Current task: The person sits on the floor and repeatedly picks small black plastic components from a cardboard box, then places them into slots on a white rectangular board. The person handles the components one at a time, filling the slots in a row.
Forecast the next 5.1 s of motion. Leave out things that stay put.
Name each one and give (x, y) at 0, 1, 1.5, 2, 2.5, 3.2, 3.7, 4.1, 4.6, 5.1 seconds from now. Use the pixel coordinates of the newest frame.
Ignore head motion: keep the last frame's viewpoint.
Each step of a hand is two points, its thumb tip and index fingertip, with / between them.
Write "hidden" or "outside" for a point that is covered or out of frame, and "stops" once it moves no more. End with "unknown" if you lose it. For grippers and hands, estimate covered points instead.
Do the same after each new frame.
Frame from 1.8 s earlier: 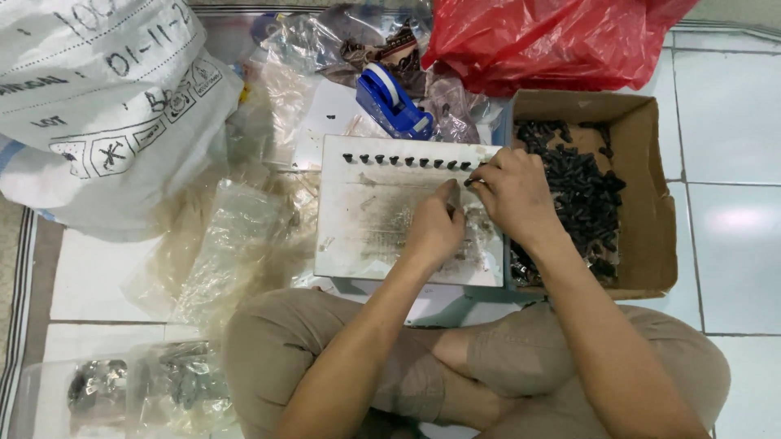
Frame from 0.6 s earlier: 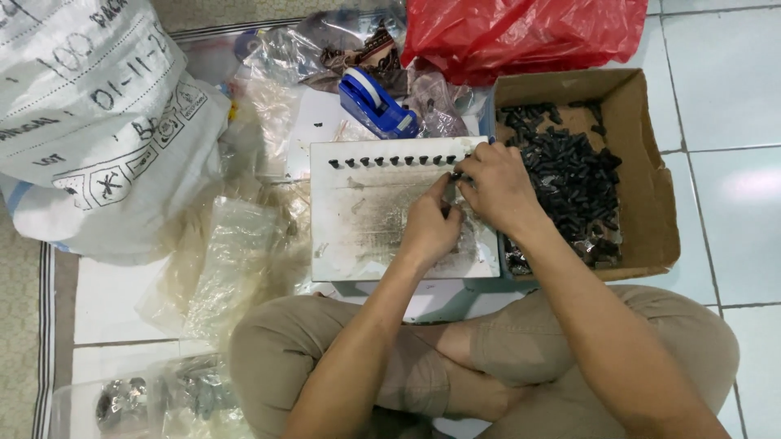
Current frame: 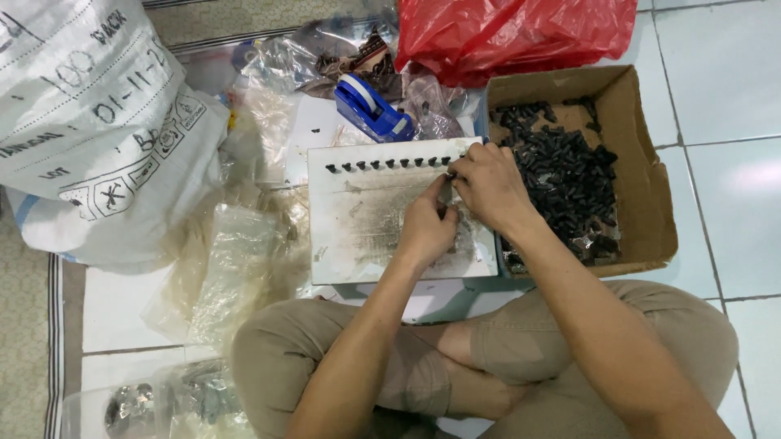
left hand: (460, 209)/(448, 179) (530, 227)/(534, 217) (550, 183)/(553, 183) (554, 187)/(555, 184) (540, 184)/(539, 190) (546, 177)/(547, 170) (526, 198)/(527, 204) (519, 242)/(525, 247) (529, 234)/(529, 238) (535, 230)/(535, 233)
right hand: (457, 186)/(456, 176) (577, 189)/(582, 177) (588, 191)/(580, 187) (574, 176)/(568, 177) (565, 172)/(559, 183) (567, 177)/(564, 183) (570, 205)/(587, 204) (569, 179)/(569, 180) (559, 182)/(561, 183) (559, 180)/(560, 182)

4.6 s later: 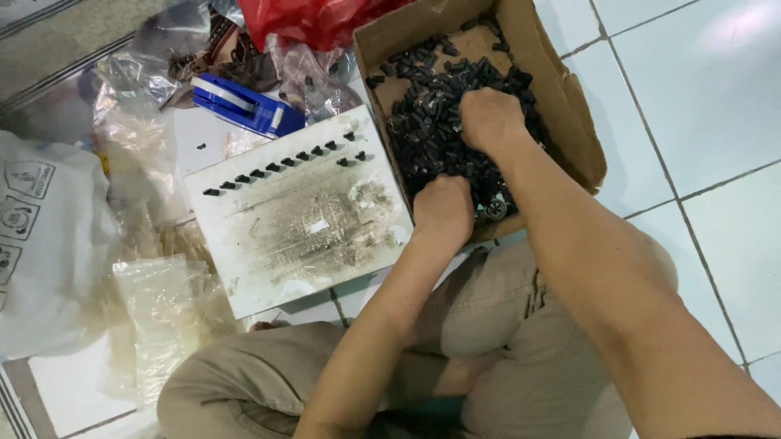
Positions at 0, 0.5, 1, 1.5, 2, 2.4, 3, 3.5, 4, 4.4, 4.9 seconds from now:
small black plastic component: hidden hidden hidden (345, 197) (317, 169) (319, 164) (319, 163) (317, 157) (336, 157) (327, 163) (328, 164)
left hand: (450, 199)/(453, 203) (451, 196)/(454, 197) (454, 182)/(459, 175) (336, 211)/(340, 194) (293, 185)/(297, 168) (292, 178)/(296, 162) (291, 178)/(292, 161) (293, 174)/(293, 159) (320, 203)/(309, 169) (318, 208)/(308, 172) (323, 209)/(311, 173)
right hand: (472, 129)/(476, 130) (474, 126)/(476, 128) (467, 120)/(470, 120) (401, 143)/(394, 147) (323, 165)/(315, 165) (318, 161)/(311, 163) (319, 162)/(319, 162) (312, 162)/(305, 151) (335, 162)/(330, 158) stops

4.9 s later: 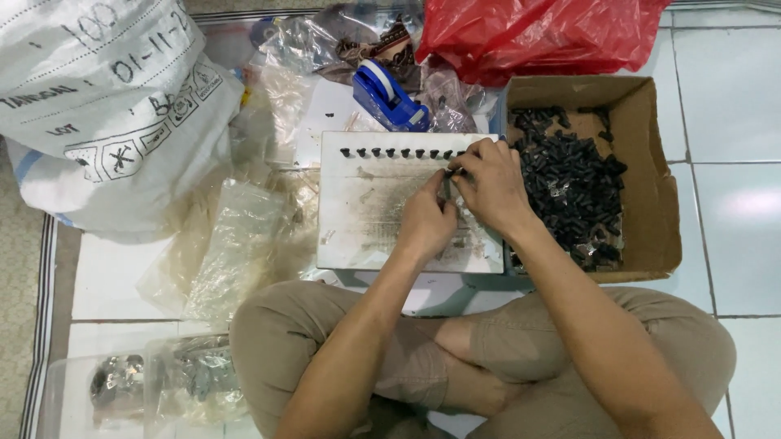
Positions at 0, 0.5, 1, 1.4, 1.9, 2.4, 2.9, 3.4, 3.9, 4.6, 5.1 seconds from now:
left hand: (455, 205)/(446, 174) (454, 200)/(441, 176) (521, 222)/(529, 216) (542, 203)/(546, 203) (547, 197)/(549, 196) (564, 188)/(556, 178) (553, 192)/(550, 187) (559, 195)/(549, 188) (558, 196)/(549, 188) (550, 209)/(550, 209) (595, 189)/(584, 189)
right hand: (457, 178)/(454, 171) (469, 172)/(466, 161) (590, 196)/(586, 188) (599, 213)/(593, 201) (589, 192)/(588, 186) (592, 187)/(592, 198) (583, 188)/(579, 196) (582, 193)/(576, 200) (563, 181)/(567, 190) (564, 197)/(565, 197) (573, 173)/(572, 168)

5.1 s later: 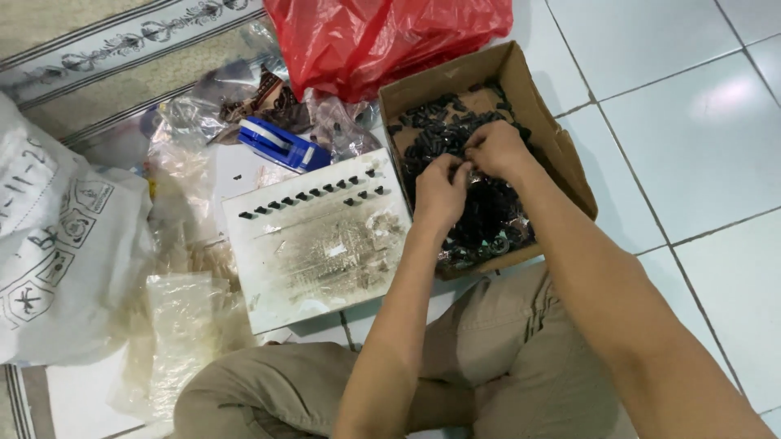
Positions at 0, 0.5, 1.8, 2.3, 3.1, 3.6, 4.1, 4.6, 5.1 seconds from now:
small black plastic component: hidden (356, 204) (342, 204) (344, 198) (346, 208) (314, 185) (339, 195) (330, 200) (337, 204)
left hand: (468, 166)/(465, 166) (347, 210)/(354, 197) (340, 211)/(335, 199) (335, 209)/(331, 195) (342, 218)/(340, 206) (310, 195)/(307, 182) (330, 235)/(316, 208) (333, 241)/(320, 211) (330, 230)/(318, 208)
right hand: (467, 149)/(467, 144) (398, 181)/(396, 168) (348, 210)/(342, 199) (353, 203)/(349, 191) (354, 220)/(347, 205) (315, 192)/(309, 178) (343, 197)/(340, 191) (342, 201)/(340, 193) (336, 194)/(331, 177)

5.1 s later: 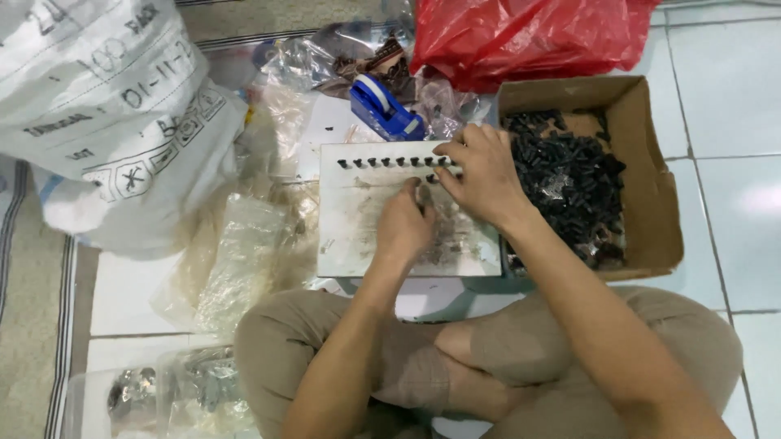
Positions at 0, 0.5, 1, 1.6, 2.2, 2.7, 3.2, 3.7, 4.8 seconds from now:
small black plastic component: hidden hidden hidden hidden hidden hidden hidden (552, 175) (449, 160)
left hand: (427, 205)/(416, 182) (522, 211)/(533, 204) (537, 191)/(532, 196) (531, 180)/(529, 192) (549, 181)/(552, 188) (559, 177)/(555, 178) (551, 184)/(552, 188) (547, 178)/(547, 170) (440, 171)/(442, 160)
right hand: (439, 174)/(441, 157) (599, 186)/(595, 179) (566, 191)/(563, 186) (555, 194)/(550, 196) (559, 187)/(555, 185) (563, 182)/(561, 183) (570, 186)/(569, 198) (592, 163)/(588, 161) (461, 161)/(460, 159)

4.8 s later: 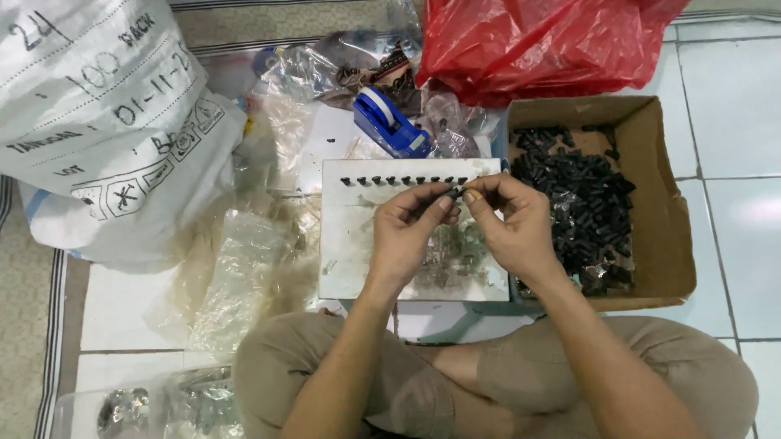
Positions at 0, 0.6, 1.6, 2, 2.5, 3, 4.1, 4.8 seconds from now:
small black plastic component: (455, 193) (460, 199) (422, 192) (417, 194) (416, 198) stops
left hand: (445, 198)/(446, 186) (452, 200)/(457, 190) (408, 242)/(398, 202) (406, 243)/(403, 204) (409, 236)/(406, 202) (491, 246)/(489, 239) (569, 243)/(556, 229) (585, 217)/(581, 207)
right hand: (467, 190)/(466, 188) (467, 199)/(464, 201) (425, 198)/(423, 191) (428, 199)/(425, 193) (426, 202)/(427, 189) (569, 206)/(571, 194) (577, 227)/(580, 228) (584, 211)/(585, 216)

